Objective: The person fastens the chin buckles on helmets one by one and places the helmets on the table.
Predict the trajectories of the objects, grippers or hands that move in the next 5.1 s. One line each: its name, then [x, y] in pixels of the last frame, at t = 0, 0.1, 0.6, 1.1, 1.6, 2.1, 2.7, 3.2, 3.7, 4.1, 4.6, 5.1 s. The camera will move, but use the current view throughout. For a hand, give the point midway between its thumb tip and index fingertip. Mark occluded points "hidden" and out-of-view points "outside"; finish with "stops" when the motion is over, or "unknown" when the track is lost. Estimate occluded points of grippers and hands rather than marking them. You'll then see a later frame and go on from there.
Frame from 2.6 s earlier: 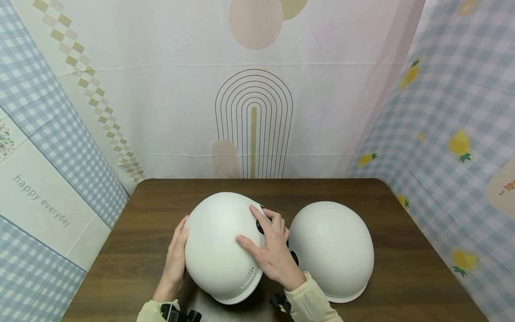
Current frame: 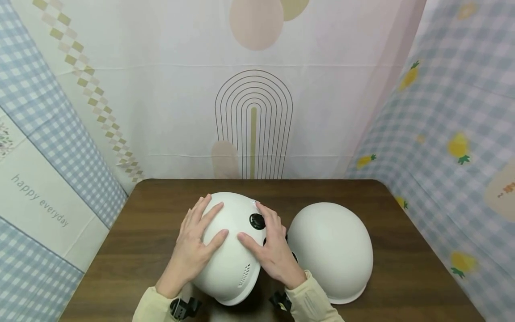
white helmet with chin strap: [226, 249] [226, 249] [225, 247] [224, 247] [224, 248] [224, 248] [222, 249] [219, 249] [217, 251] stops
left hand: [227, 217] [225, 217] [222, 216] [220, 215] [217, 216] [214, 217] [209, 218] [203, 219] [225, 219] [238, 219] [230, 219] [225, 218]
right hand: [250, 218] [250, 218] [249, 217] [248, 216] [247, 215] [246, 214] [242, 214] [235, 213] [235, 209] [240, 210] [245, 232] [244, 249]

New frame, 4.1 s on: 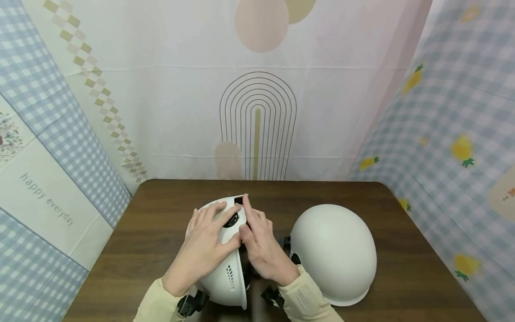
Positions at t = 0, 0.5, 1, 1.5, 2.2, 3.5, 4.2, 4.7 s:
left hand: [242, 219] [235, 220] [229, 218] [225, 218] [214, 217] [183, 222] [177, 227] [177, 225]
right hand: [245, 210] [248, 232] [247, 250] [247, 252] [247, 251] [258, 239] unknown

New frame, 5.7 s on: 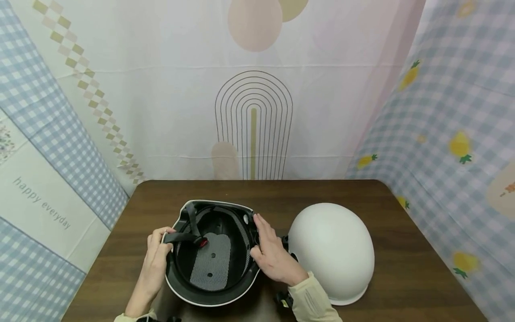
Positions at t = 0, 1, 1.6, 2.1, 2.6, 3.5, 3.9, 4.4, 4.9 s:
white helmet with chin strap: [212, 254] [215, 257] [217, 258] [217, 262] [215, 263] stops
left hand: [175, 237] [176, 243] [179, 242] [188, 238] [194, 246] [194, 245] [193, 245] [197, 248] [196, 250]
right hand: [257, 230] [257, 227] [258, 227] [264, 222] [262, 235] [273, 233] [285, 215] [298, 211] [330, 200]

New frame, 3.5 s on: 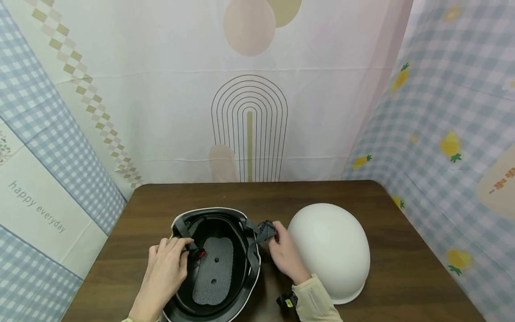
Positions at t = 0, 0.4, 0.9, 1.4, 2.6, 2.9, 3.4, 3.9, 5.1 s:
left hand: [192, 246] [191, 246] [194, 249] [193, 251] [194, 250] [198, 254] [198, 250] [199, 239] [199, 245]
right hand: [270, 233] [282, 214] [294, 211] [325, 199] [367, 202] [361, 198] [317, 202] [272, 217] [224, 249]

